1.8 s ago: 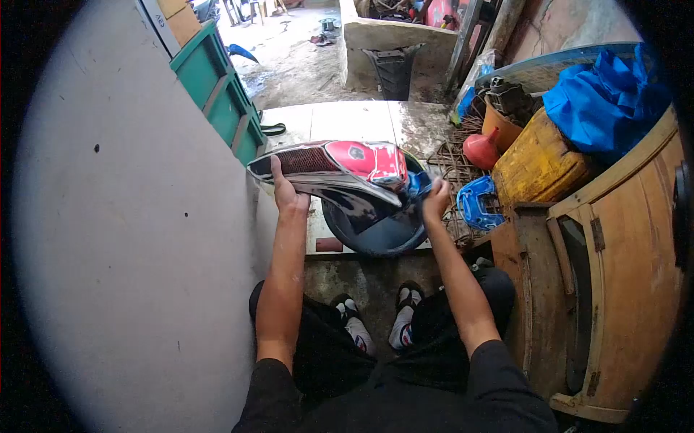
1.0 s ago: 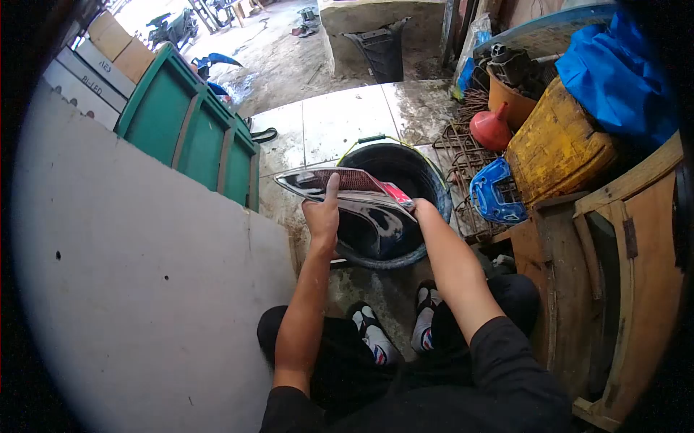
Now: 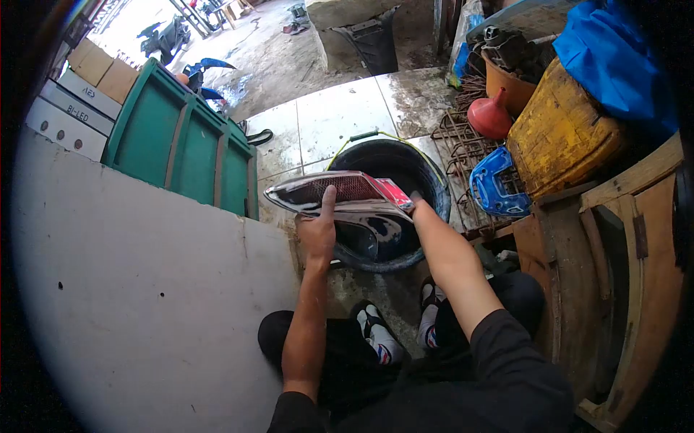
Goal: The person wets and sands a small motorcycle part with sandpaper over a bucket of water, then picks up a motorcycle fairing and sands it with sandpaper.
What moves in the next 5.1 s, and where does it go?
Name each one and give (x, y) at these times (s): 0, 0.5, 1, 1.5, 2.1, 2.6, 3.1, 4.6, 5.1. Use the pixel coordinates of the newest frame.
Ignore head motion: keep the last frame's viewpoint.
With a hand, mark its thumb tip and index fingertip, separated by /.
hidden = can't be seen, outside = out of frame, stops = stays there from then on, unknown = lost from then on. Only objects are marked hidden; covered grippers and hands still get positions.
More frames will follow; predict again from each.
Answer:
red, black and blue motorcycle fairing: (361, 201) (354, 206) (353, 212) (343, 213) (348, 211) (348, 207) (355, 208) (356, 202) (360, 199)
folded reddish-brown sandpaper: hidden (412, 194) hidden hidden hidden (411, 202) (387, 207) hidden (405, 233)
left hand: (330, 190)/(327, 189) (302, 193)/(300, 188) (304, 198)/(304, 194) (295, 198)/(296, 192) (298, 185)/(301, 182) (293, 182)/(305, 183) (314, 186)/(322, 189) (324, 190)/(333, 189) (340, 192)/(345, 192)
right hand: (411, 188)/(400, 194) (418, 182)/(410, 184) (416, 200)/(414, 203) (410, 208)/(403, 209) (415, 202)/(406, 206) (418, 190)/(414, 195) (388, 213)/(392, 213) (428, 203)/(413, 210) (420, 195)/(412, 199)

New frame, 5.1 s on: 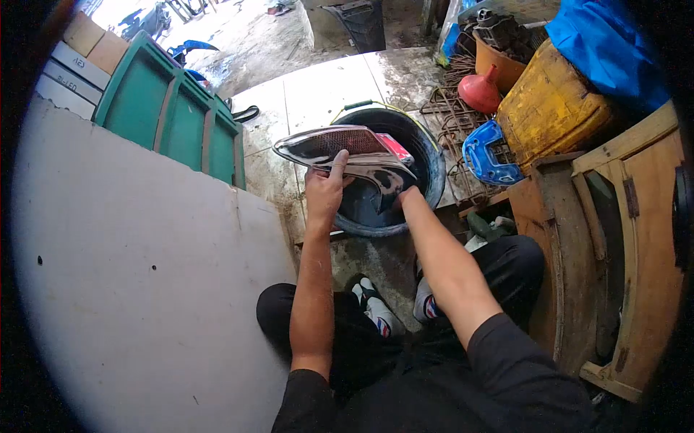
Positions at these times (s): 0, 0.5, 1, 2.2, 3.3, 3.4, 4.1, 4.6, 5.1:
red, black and blue motorcycle fairing: (362, 159) (370, 157) (408, 134) (364, 157) (335, 165) (337, 162) (349, 141) (367, 154) (380, 169)
folded reddish-brown sandpaper: (398, 202) (422, 182) (440, 165) (441, 176) (389, 164) (398, 175) (409, 179) (427, 197) (431, 214)
left hand: (343, 152)/(346, 153) (354, 154)/(355, 153) (437, 157)/(423, 164) (296, 151)/(298, 140) (229, 110)/(249, 102) (234, 102)/(255, 93) (308, 86)/(320, 90) (342, 122)/(330, 121) (345, 164)/(332, 154)
right hand: (413, 164)/(404, 170) (420, 181)/(430, 183) (435, 168)/(444, 161) (446, 175)/(454, 167) (403, 163)/(396, 153) (403, 166)/(395, 156) (418, 173)/(412, 165) (427, 191)/(423, 184) (432, 210)/(433, 203)

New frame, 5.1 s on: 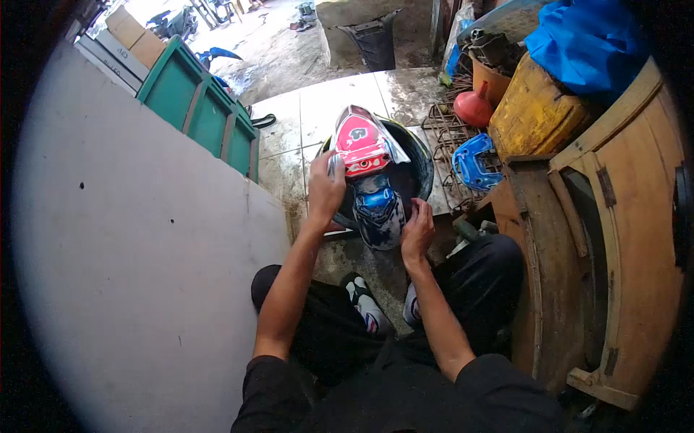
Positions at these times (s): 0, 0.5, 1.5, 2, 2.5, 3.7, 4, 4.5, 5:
folded reddish-brown sandpaper: (414, 210) (403, 190) (343, 200) (350, 205) (355, 197) (365, 188) (365, 194) (362, 185) (354, 185)
left hand: (339, 161)/(330, 153) (355, 219)/(338, 204) (347, 209)/(344, 202) (359, 224)/(352, 200) (358, 212)/(362, 187) (358, 196)/(365, 186) (364, 198)/(374, 190) (365, 197)/(373, 185) (364, 194)/(367, 174)
right hand: (415, 207)/(416, 200) (409, 176)/(407, 169) (377, 228)/(360, 193) (376, 215)/(359, 190) (387, 211)/(380, 201) (392, 210)/(389, 205) stops

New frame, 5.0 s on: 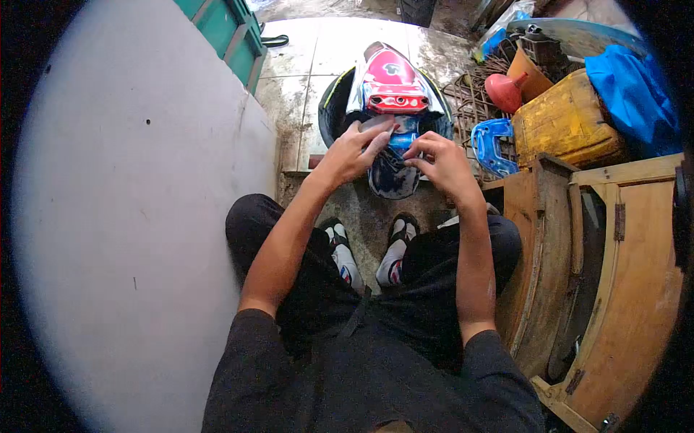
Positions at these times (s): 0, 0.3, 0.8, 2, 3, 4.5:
folded reddish-brown sandpaper: (381, 123) (386, 128) (390, 135) (392, 132) (390, 125) (390, 124)
left hand: (391, 135)/(398, 116) (385, 144)/(392, 128) (388, 144)/(398, 136) (391, 143)/(398, 137) (387, 132)/(387, 122) (388, 132)/(393, 123)
right hand: (412, 163)/(410, 155) (412, 162)/(411, 155) (410, 161)/(409, 155) (412, 162)/(410, 157) (411, 162)/(410, 156) (397, 156)/(418, 123)

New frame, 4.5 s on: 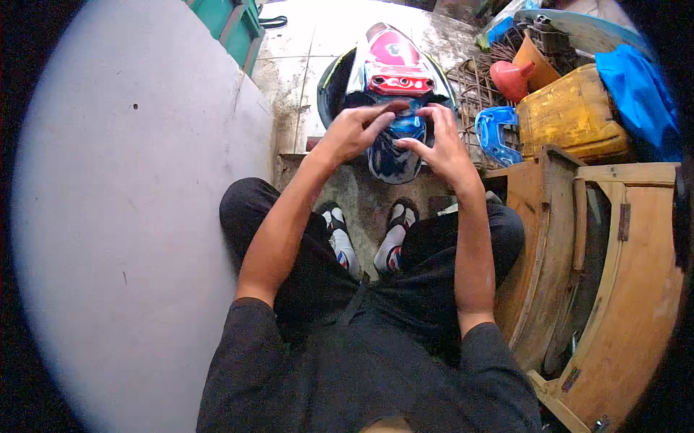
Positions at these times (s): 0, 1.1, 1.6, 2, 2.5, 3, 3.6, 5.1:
left hand: (391, 115)/(396, 106) (388, 109)/(389, 100) (386, 126)/(392, 108) (383, 120)/(390, 103) (386, 122)/(387, 118) (385, 119)/(389, 112) (390, 124)/(395, 115) (376, 127)/(380, 114)
right hand: (400, 140)/(423, 106) (397, 147)/(422, 102) (398, 139)/(433, 115) (398, 136)/(431, 118) (391, 168)/(425, 113) (395, 170)/(422, 121) (393, 168)/(423, 118) (391, 169)/(421, 128)

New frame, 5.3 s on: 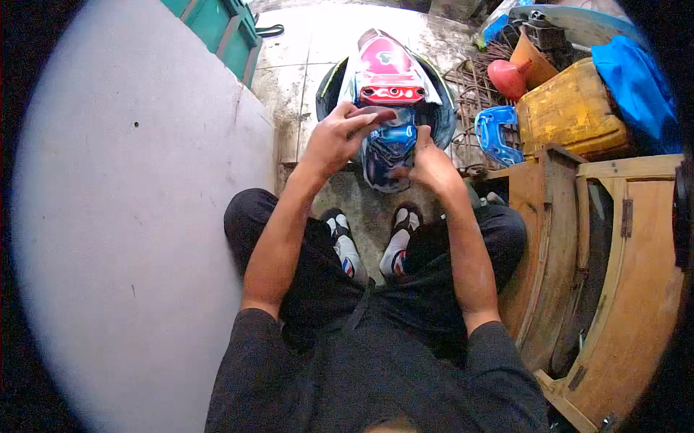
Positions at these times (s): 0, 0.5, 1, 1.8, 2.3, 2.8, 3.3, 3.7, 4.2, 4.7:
folded reddish-brown sandpaper: (378, 114) (386, 121) (386, 115) (388, 132) (380, 125) (389, 139) (380, 123) (389, 138) (380, 129) (389, 140)
left hand: (372, 128)/(378, 118) (383, 134)/(392, 118) (381, 125)/(389, 111) (385, 136)/(385, 135) (383, 131)/(386, 135) (381, 137)/(388, 140) (373, 120)/(379, 122) (383, 132)/(389, 139) (377, 122)/(383, 131) (378, 125)/(377, 128)

